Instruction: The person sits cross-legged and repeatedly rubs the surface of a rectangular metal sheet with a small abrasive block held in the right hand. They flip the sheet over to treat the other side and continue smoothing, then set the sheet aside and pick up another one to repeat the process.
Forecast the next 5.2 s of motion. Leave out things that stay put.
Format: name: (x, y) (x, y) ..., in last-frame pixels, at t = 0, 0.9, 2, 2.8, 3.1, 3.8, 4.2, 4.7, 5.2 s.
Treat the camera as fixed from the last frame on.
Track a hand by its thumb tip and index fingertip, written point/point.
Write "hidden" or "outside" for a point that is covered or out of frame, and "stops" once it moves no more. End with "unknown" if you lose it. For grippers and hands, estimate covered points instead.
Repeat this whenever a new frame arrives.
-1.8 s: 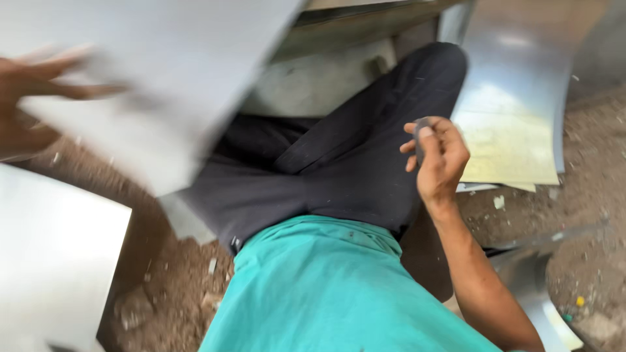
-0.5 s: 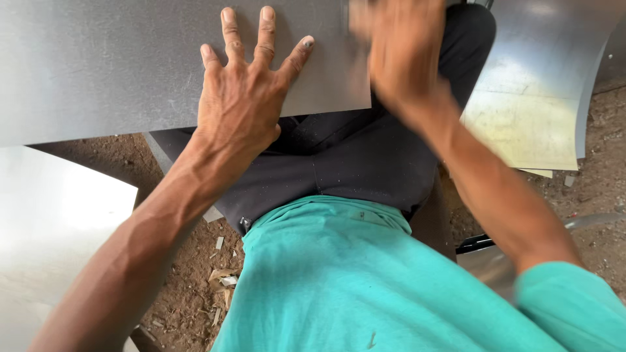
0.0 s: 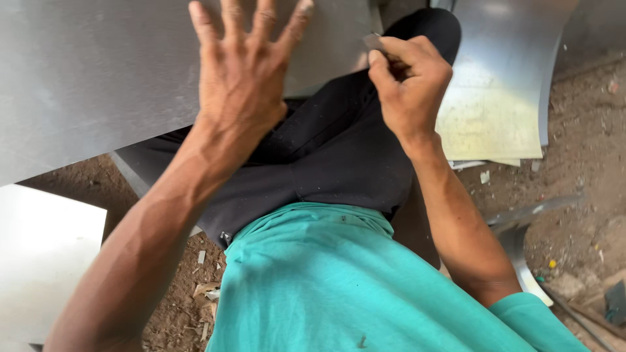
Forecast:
small dark abrasive block: (374, 45) (382, 62) hidden (385, 0) (363, 31) (325, 85) (441, 69) (395, 40) outside
rectangular silver metal sheet: (156, 49) (150, 53) (98, 59) (172, 72) (173, 78) (214, 69) (212, 69) (202, 67) (115, 62)
left hand: (269, 69)/outside (278, 77)/(310, 4) (221, 84)/(252, 13) (224, 110)/(275, 46) (231, 105)/(274, 36) (276, 110)/(306, 26) (278, 121)/(313, 25) (261, 114)/(301, 21) (187, 108)/(241, 47)
right hand: (377, 45)/(380, 32) (370, 58)/(375, 44) outside (390, 16)/outside unknown

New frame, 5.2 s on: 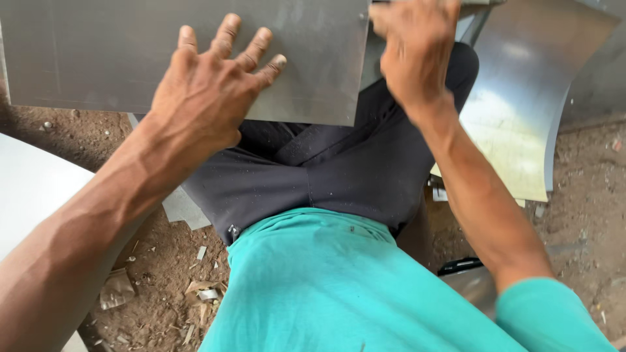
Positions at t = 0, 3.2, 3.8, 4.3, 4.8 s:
small dark abrasive block: (366, 16) (515, 98) (449, 67) (394, 8) (373, 44)
rectangular silver metal sheet: (184, 44) (64, 221) stops
rectangular grey metal sheet with pale blotches: hidden hidden (206, 2) (211, 36) (222, 46)
right hand: (378, 35)/(356, 27) (534, 64)/(506, 61) (456, 67)/(462, 54) (416, 15)/(406, 15) (395, 55)/(388, 59)

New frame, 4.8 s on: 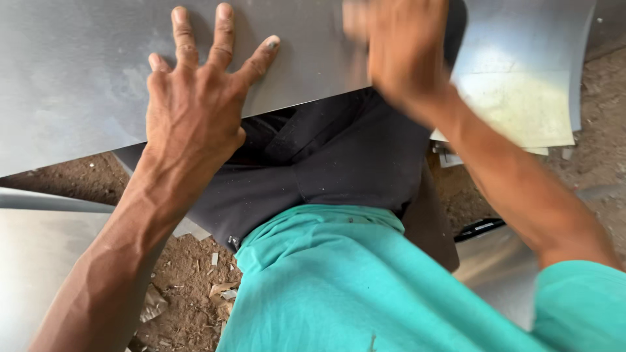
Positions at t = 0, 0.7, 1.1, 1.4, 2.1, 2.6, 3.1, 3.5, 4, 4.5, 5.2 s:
small dark abrasive block: (330, 14) (308, 79) (423, 65) (408, 49) outside (335, 96) (362, 37) outside (403, 17) (416, 46) (481, 66)
rectangular grey metal sheet with pale blotches: (161, 54) (181, 45) (186, 55) (173, 48) (138, 59) (123, 44) (211, 47) (183, 58) (192, 62) (225, 58) (227, 68)
left hand: (222, 109)/(272, 44) (256, 78)/(303, 16) (257, 94)/(302, 22) (252, 78)/(305, 14) (252, 87)/(285, 37) (251, 99)/(278, 36) (175, 115)/(262, 92) (241, 93)/(295, 38) (249, 114)/(293, 38) (298, 100)/(339, 3) (296, 79)/outside
right hand: (362, 20)/(355, 25) (310, 79)/(316, 63) (440, 65)/(429, 77) (345, 71)/(346, 68) outside (348, 58)/(335, 61) (413, 98)/(406, 97) outside unknown

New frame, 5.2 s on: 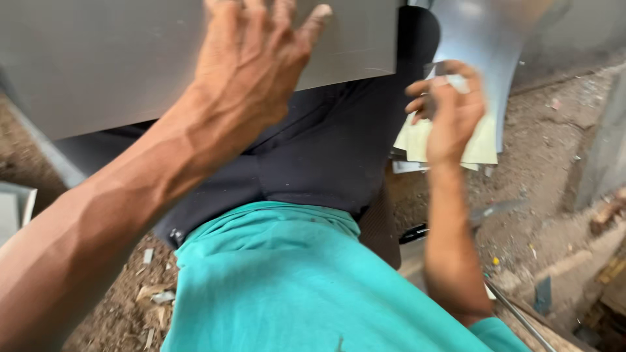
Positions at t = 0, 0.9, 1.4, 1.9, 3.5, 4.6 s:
small dark abrasive block: (433, 86) (361, 38) (306, 2) hidden hidden (400, 67)
rectangular grey metal sheet with pale blotches: (196, 44) (95, 31) outside outside (65, 8) (127, 10)
left hand: (268, 69)/outside (161, 74)/(231, 28) (164, 80)/(236, 22) (153, 79)/(215, 44) (156, 81)/(214, 14) (219, 75)/outside

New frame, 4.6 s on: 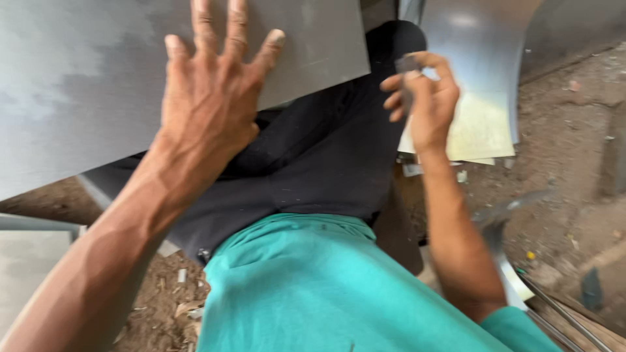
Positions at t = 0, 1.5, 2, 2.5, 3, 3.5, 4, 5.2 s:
small dark abrasive block: (406, 76) hidden (398, 60) (378, 69) (361, 76) (361, 80) (441, 74) hidden
rectangular grey metal sheet with pale blotches: (156, 64) (68, 81) (147, 88) (133, 124) (185, 102) (176, 97) (179, 98) (114, 99)
left hand: (238, 107)/(275, 34) (180, 99)/(210, 52) (205, 171)/(205, 56) (197, 137)/(233, 59) (240, 140)/(265, 44) (242, 136)/(268, 45) (242, 129)/(276, 44) (180, 119)/(226, 62)

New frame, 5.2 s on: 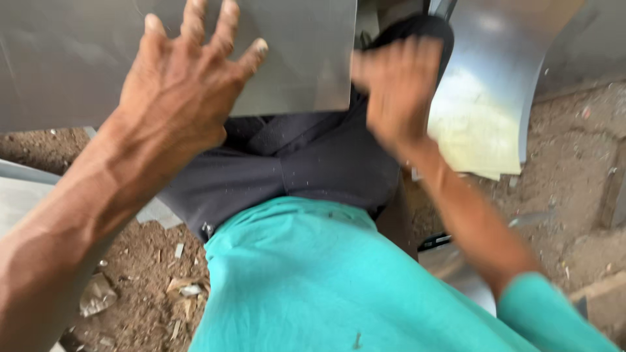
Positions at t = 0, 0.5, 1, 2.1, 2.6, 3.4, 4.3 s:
small dark abrasive block: hidden hidden (367, 88) hidden (367, 139) (422, 37) hidden
rectangular grey metal sheet with pale blotches: (171, 44) (157, 30) outside hidden (515, 43) stops
rectangular grey metal sheet with smudges: hidden hidden hidden outside outside outside (158, 7)
left hand: (207, 90)/(261, 39) (206, 89)/(264, 34) (51, 67)/(27, 47) outside outside (244, 41)/outside (242, 71)/(279, 24)
right hand: (384, 61)/(366, 60) (352, 117)/(342, 117) (343, 89)/(354, 103) (321, 61)/(314, 65) (355, 126)/(356, 121) (411, 53)/(417, 33) (363, 68)/(356, 65)

